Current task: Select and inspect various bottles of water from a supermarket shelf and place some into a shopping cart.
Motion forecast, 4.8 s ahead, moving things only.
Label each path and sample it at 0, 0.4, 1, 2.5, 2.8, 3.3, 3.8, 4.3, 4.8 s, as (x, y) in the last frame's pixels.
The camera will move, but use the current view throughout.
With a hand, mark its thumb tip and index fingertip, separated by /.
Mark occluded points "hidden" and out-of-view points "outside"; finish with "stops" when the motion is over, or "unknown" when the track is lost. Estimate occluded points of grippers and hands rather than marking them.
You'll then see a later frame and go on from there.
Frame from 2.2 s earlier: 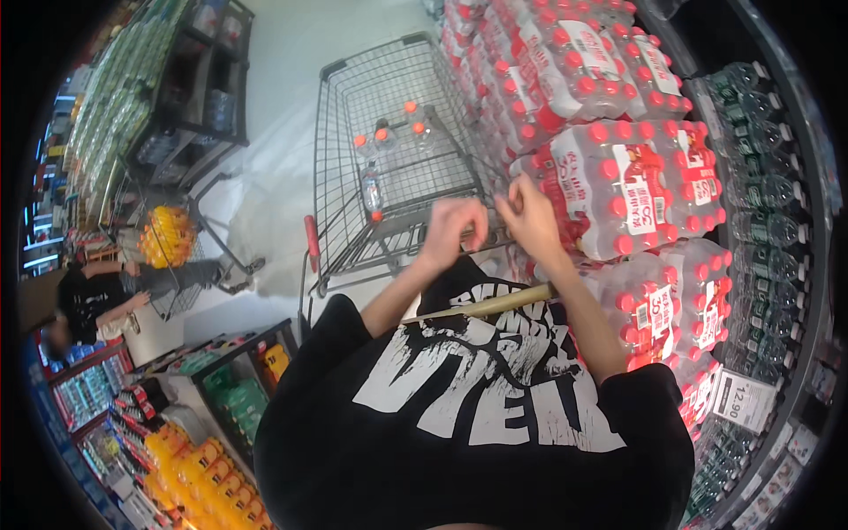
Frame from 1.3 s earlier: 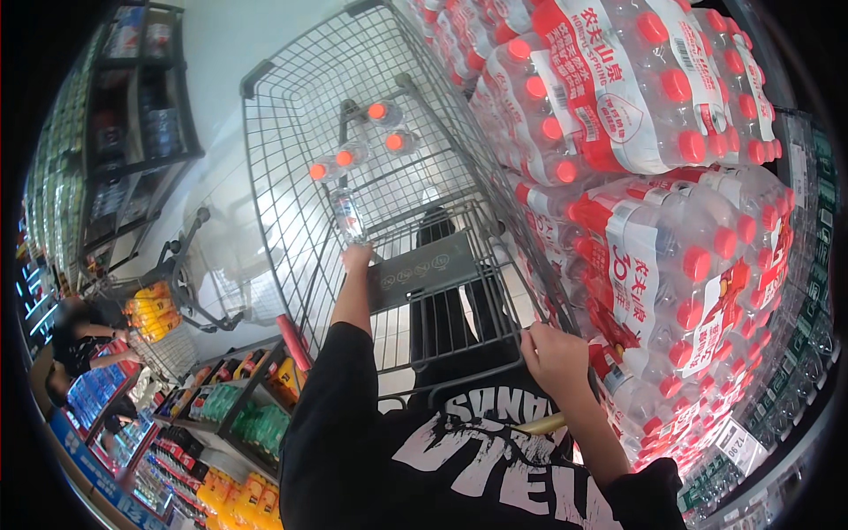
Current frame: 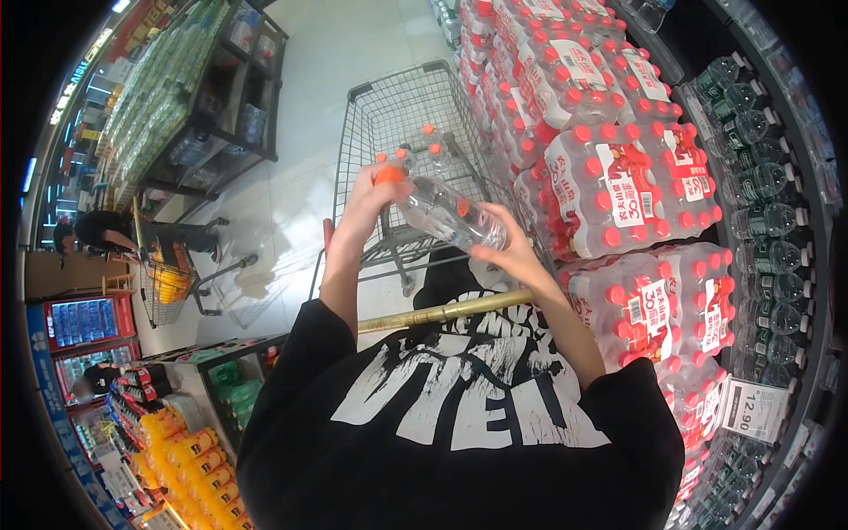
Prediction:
clear water bottle with orange cap: (445, 212) (497, 197) (487, 202) (541, 262) (544, 272) (574, 271) (639, 255) hidden hidden
left hand: (405, 187)/(397, 194) (441, 158)/(445, 151) (454, 160)/(441, 160) (527, 238)/(551, 259) (520, 232)/(557, 258) (536, 278)/(559, 267) (548, 265)/(559, 292) (544, 262)/(539, 287) (550, 260)/(542, 284)
right hand: (470, 253)/(475, 205) (517, 235)/(550, 200) (504, 248)/(529, 199) (549, 260)/(562, 238) (548, 253)/(575, 228) (618, 249)/(618, 218) (717, 229)/(694, 201) unknown

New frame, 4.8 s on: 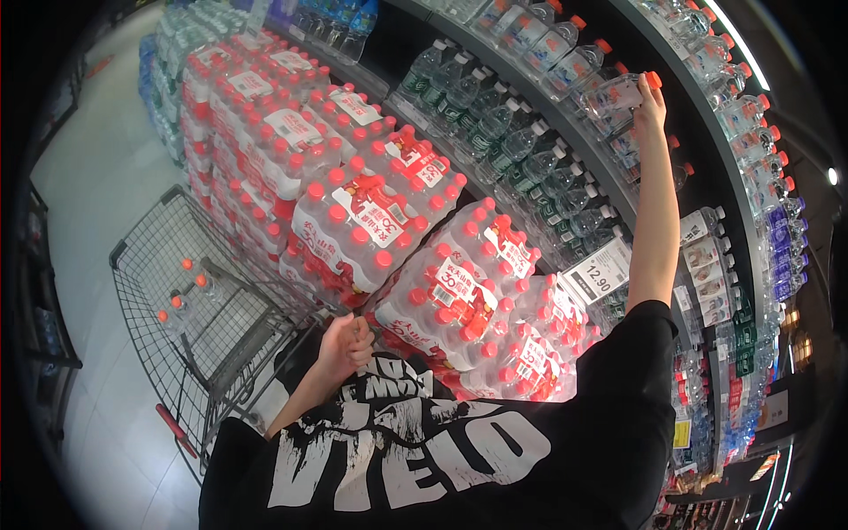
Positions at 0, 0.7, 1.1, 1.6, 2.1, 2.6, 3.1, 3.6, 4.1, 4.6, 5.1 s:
clear water bottle with orange cap: (617, 97) (595, 96) (573, 92) hidden hidden hidden hidden hidden hidden hidden hidden
clear water bottle with orange cap: (208, 288) (208, 288) (208, 288) (208, 288) (208, 288) (208, 288) (203, 291) (203, 305) (209, 344) (240, 320) (244, 345)
left hand: (348, 314)/(357, 336) (355, 319)/(360, 342) (360, 322)/(364, 347) (365, 367)/(364, 375) (200, 335)/(203, 327) (214, 302)/(198, 311) (207, 282)/(201, 295) (205, 306)/(200, 318) (184, 350)/(197, 363) (231, 370)/(233, 366) (274, 379)/(268, 368)
right hand: (643, 76)/(644, 74) (614, 71)/(629, 86) (606, 70)/(626, 88) (262, 264)/(281, 267) (258, 339)/(273, 333) (258, 341)/(272, 339) (257, 348)/(269, 346) (253, 344)/(262, 338) (238, 362)/(215, 320) (248, 299)/(224, 324) (256, 320)/(234, 328)

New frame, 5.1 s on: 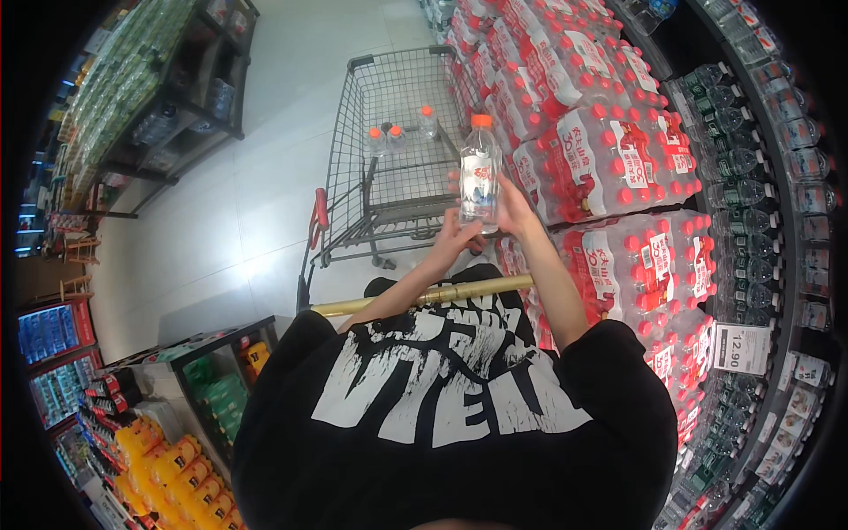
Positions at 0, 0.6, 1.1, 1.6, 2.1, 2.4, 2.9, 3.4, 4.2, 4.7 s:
clear water bottle with orange cap: (480, 176) (475, 193) (481, 191) (501, 188) (524, 188) (536, 191) (747, 218) (834, 258) (814, 225) (809, 158)
left hand: (475, 222)/(470, 212) (469, 231)/(474, 231) (478, 239)/(476, 232) (492, 239)/(491, 229) (508, 241)/(492, 221) (502, 238)/(480, 210) (506, 251)/(506, 221) (501, 252)/(506, 231) (495, 250)/(500, 234) (517, 254)/(516, 259)
right hand: (501, 166)/(467, 163) (501, 199)/(474, 177) (509, 201)/(474, 178) (522, 201)/(488, 172) (543, 200)/(505, 176) (539, 203)/(520, 170) (721, 229)/(750, 212) unknown

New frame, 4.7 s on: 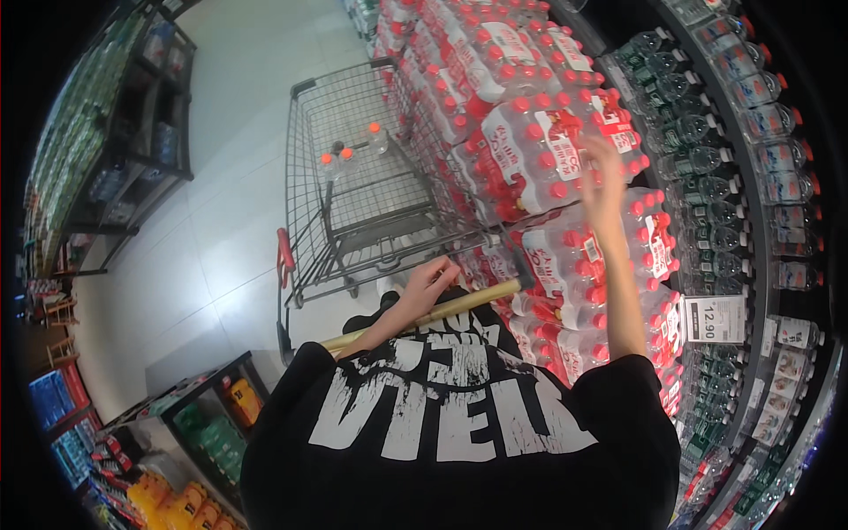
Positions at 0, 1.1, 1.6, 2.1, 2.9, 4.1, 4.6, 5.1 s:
clear water bottle with orange cap: (331, 167) (331, 167) (326, 173) (335, 204) (404, 275) (447, 290) (451, 293) (479, 268)
left hand: (453, 268)/(453, 273) (332, 177)/(333, 159) (330, 173)/(328, 158) (333, 197)/(325, 189) (387, 253)/(382, 229) (419, 238)/(494, 270) (415, 237)/(491, 278) (454, 240)/(480, 224)
right hand: (587, 164)/(582, 142) (457, 229)/(458, 223) (457, 238)/(456, 229) (450, 225)/(452, 220) (437, 254)/(405, 269) (533, 287)/(521, 283) (527, 290)/(525, 276) (481, 316)/(514, 262)

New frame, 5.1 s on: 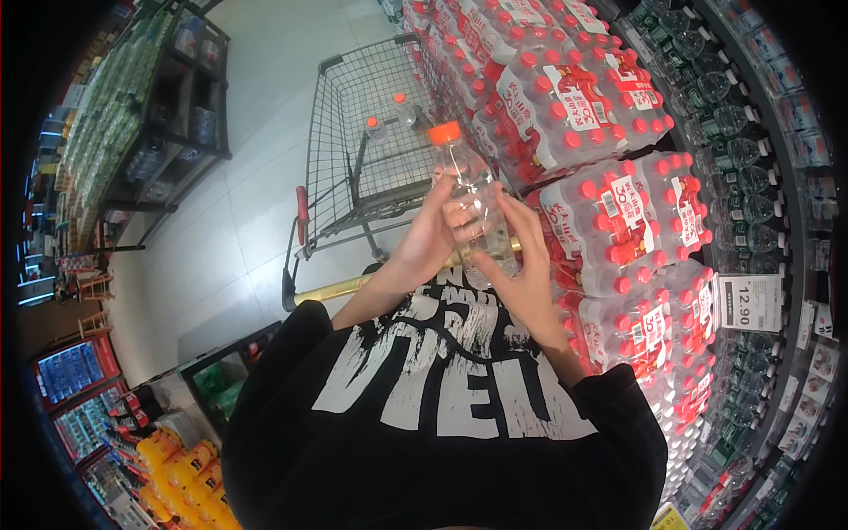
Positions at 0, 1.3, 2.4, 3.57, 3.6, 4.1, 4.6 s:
clear water bottle with orange cap: (472, 204) (522, 206) (512, 213) hidden (826, 197) (820, 184) hidden
left hand: (441, 172)/(476, 164) (447, 227)/(457, 199) (478, 245)/(480, 193) (452, 171)/(459, 162) (448, 171)/(454, 162) (430, 185)/(437, 176) (384, 186)/(389, 197)
right hand: (476, 257)/(506, 195) (559, 239)/(486, 191) (488, 226)/(537, 198) unknown

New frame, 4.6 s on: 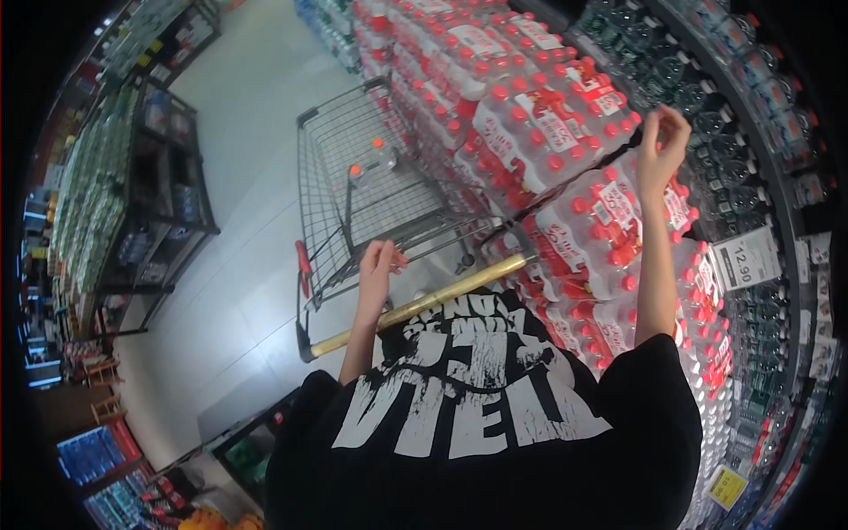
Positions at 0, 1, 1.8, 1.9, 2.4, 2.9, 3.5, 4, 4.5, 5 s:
clear water bottle with orange cap: (358, 178) (358, 178) (364, 186) (364, 188) (356, 212) (316, 210) (335, 271) (342, 281) (353, 305) (353, 284)
wire shopping cart: (378, 201) (375, 214) (389, 211) (388, 210) (380, 213) (364, 211) (349, 215) stops
left hand: (389, 243)/(396, 252) (356, 215)/(359, 223) (371, 187)/(356, 185) (369, 187)/(356, 187) (356, 207)/(344, 214) (300, 224)/(304, 232) (293, 283)/(302, 292) (292, 274)/(296, 286) (298, 264)/(299, 262) (291, 278)/(303, 254)
right hand: (652, 115)/(662, 107) (474, 269)/(469, 235) (484, 278)/(481, 247) (483, 280)/(479, 248) (482, 277)/(477, 241) (490, 237)/(469, 219) (402, 221)/(382, 253) (411, 274)/(402, 223) (424, 319)/(428, 333) (427, 292)/(424, 233)

